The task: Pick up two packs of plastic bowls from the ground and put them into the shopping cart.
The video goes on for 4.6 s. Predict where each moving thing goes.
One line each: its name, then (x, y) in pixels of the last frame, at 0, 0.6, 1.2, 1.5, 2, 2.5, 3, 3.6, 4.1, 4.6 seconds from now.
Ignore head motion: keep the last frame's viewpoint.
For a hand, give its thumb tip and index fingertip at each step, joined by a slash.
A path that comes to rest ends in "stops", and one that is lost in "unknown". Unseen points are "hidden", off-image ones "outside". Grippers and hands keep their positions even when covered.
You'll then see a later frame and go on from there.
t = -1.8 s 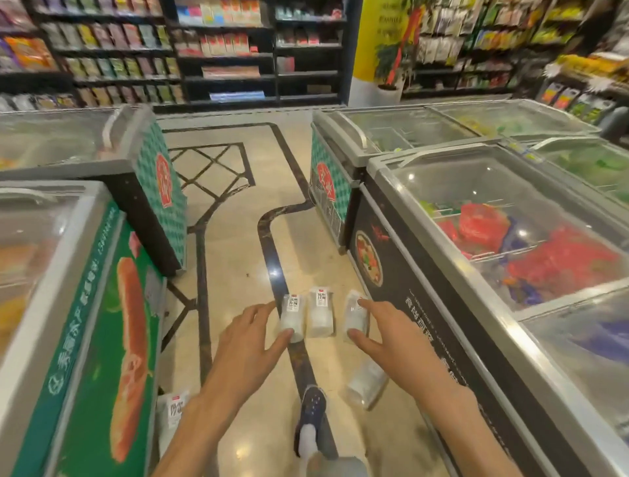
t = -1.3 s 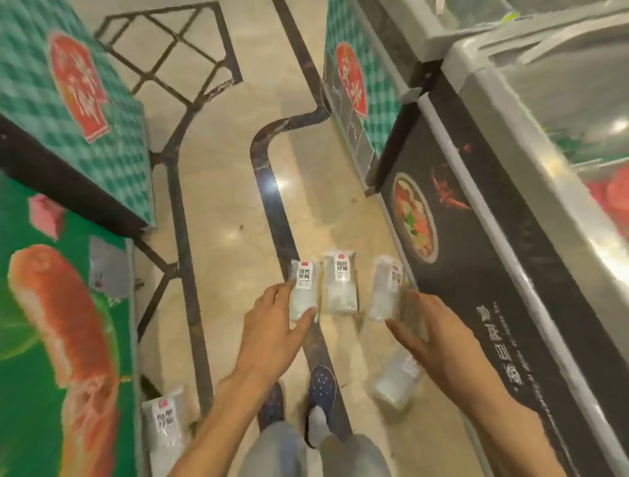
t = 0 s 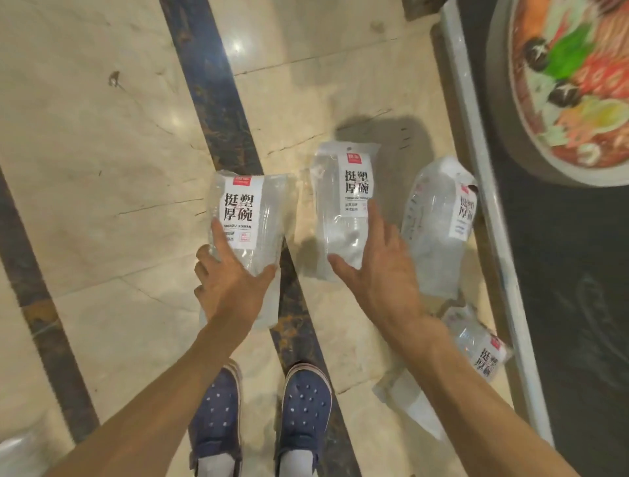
clear pack of plastic bowls: (246, 246) (224, 267) hidden hidden hidden hidden hidden hidden hidden hidden
clear pack of plastic bowls: (344, 209) (342, 209) (538, 172) hidden hidden hidden hidden hidden hidden hidden
left hand: (276, 265)/(212, 222) (250, 282)/(184, 241) unknown
right hand: (329, 253)/(374, 201) (318, 227)/(376, 196) (598, 176)/outside unknown

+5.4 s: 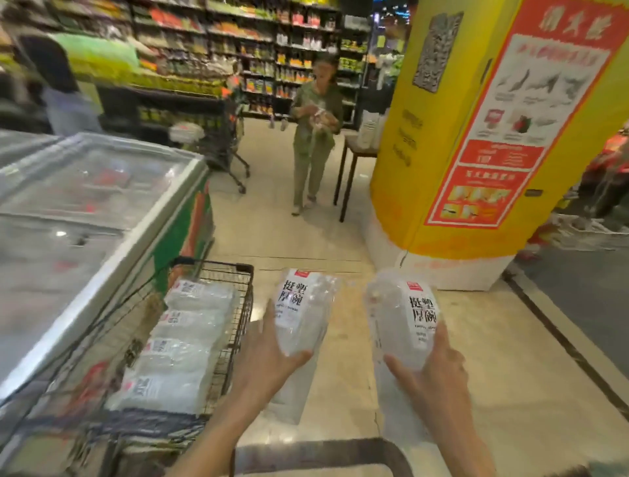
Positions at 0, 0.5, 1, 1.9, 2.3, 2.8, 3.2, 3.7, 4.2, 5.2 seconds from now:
clear pack of plastic bowls: (298, 339) (182, 284) (133, 315) (145, 371) (143, 375) (141, 368) (127, 342) (127, 342) hidden hidden
clear pack of plastic bowls: (405, 349) (257, 250) (169, 258) (175, 322) (159, 336) (159, 332) (168, 299) hidden hidden hidden
left hand: (313, 348)/(267, 292) (200, 287)/(141, 268) (151, 312)/(78, 324) (159, 355)/(115, 385) (159, 357)/(118, 389) (151, 351)/(113, 381) (101, 318)/(62, 333) outside unknown
right hand: (387, 356)/(446, 319) (246, 255)/(267, 217) (164, 268)/(162, 233) (169, 330)/(166, 299) (150, 349)/(155, 312) (152, 345)/(152, 312) (121, 299)/(113, 297) outside unknown

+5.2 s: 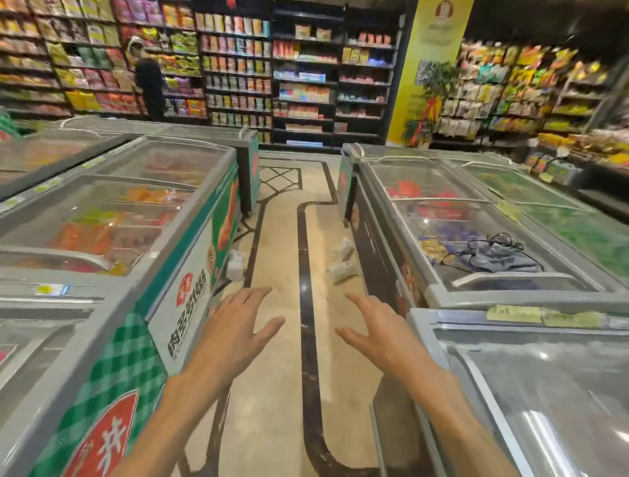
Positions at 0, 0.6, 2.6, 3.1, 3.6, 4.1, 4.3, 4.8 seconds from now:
clear pack of plastic bowls: (343, 250) (343, 250) (343, 250) (343, 250) (337, 246) (330, 242) (329, 242) (340, 224)
clear pack of plastic bowls: (342, 271) (342, 271) (342, 271) (342, 271) (342, 271) (341, 271) (340, 273) (339, 254)
left hand: (282, 313)/(270, 281) (269, 185)/(267, 174) (342, 211)/(341, 208) unknown
right hand: (336, 324)/(346, 290) (301, 190)/(311, 178) (346, 194)/(354, 196) unknown

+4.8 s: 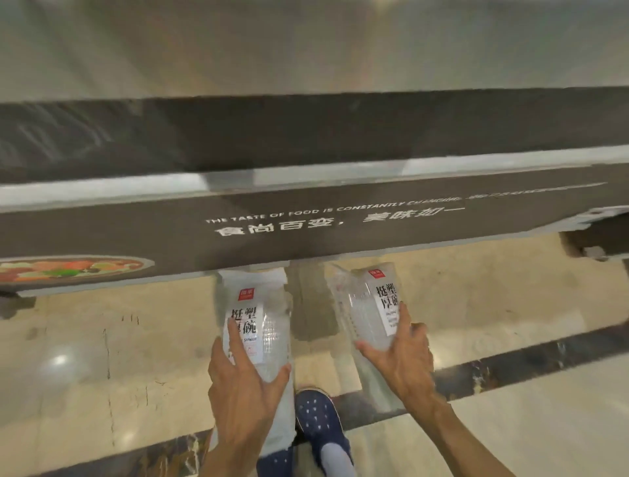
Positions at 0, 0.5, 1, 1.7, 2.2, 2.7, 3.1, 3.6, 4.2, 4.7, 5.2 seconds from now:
clear pack of plastic bowls: (255, 354) outside hidden hidden hidden hidden outside outside outside outside outside
clear pack of plastic bowls: (375, 332) outside hidden hidden hidden hidden hidden outside outside outside outside
left hand: (295, 359)/(231, 318) outside unknown
right hand: (353, 339)/(403, 301) outside unknown

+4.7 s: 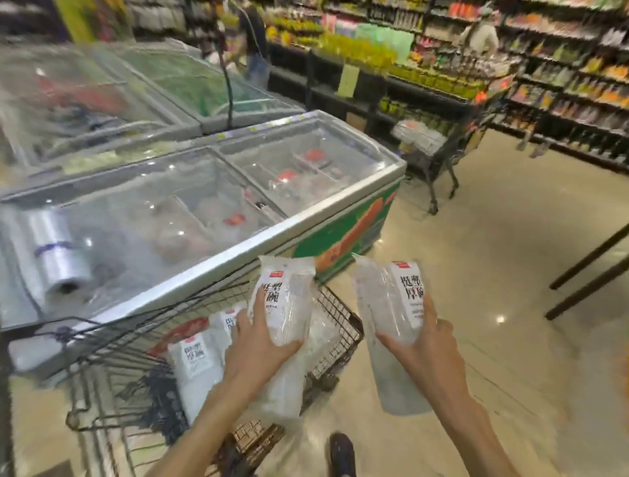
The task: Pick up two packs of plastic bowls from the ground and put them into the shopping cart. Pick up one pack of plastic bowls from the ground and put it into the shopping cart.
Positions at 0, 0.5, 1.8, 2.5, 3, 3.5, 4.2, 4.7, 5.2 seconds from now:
clear pack of plastic bowls: (282, 337) (276, 305) (274, 326) (271, 307) (271, 307) hidden hidden hidden hidden
clear pack of plastic bowls: (395, 334) (337, 279) (307, 301) (306, 288) hidden hidden hidden hidden hidden
left hand: (304, 337)/(257, 283) (292, 299)/(244, 282) (292, 315)/(257, 313) (260, 296)/(238, 291) (138, 327)/(89, 323) unknown
right hand: (374, 330)/(425, 291) (326, 277)/(349, 248) (290, 309)/(312, 282) (291, 283)/(293, 275) (183, 286)/(176, 272) outside outside outside outside

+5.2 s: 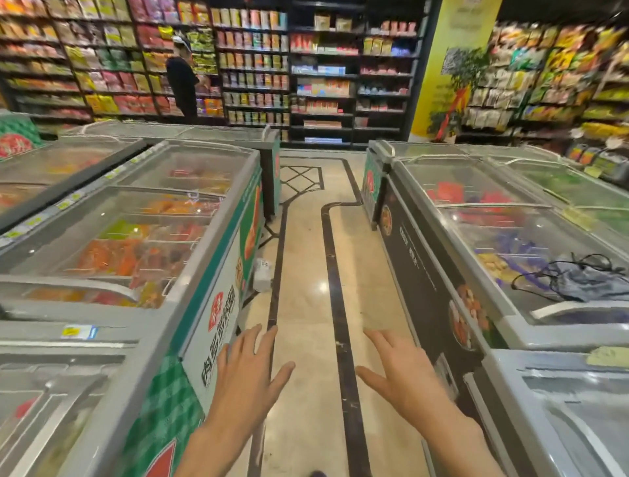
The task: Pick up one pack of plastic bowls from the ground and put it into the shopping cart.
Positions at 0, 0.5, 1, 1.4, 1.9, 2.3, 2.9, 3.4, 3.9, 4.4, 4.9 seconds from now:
clear pack of plastic bowls: (262, 275) (262, 275) (262, 275) (262, 275) (262, 275) (262, 275) (263, 267) (286, 195) (317, 146) (355, 152) (380, 190)
left hand: (291, 357)/(274, 321) (287, 216)/(276, 205) (279, 178)/(272, 173) (277, 181)/(270, 177) (274, 217)/(266, 216) (273, 264)/(257, 258) (271, 264)/(258, 255) (293, 190)/(283, 180) (319, 141)/(319, 129) (352, 147)/(369, 131) (370, 182)/(405, 165)
right hand: (354, 364)/(363, 323) (317, 214)/(323, 199) (298, 171)/(302, 164) (292, 171)/(293, 167) (284, 196)/(284, 193) (284, 232)/(284, 229) (285, 239)/(285, 235) (299, 178)/(302, 174) (329, 132)/(339, 127) (358, 138)/(374, 134) (349, 176)/(365, 176)

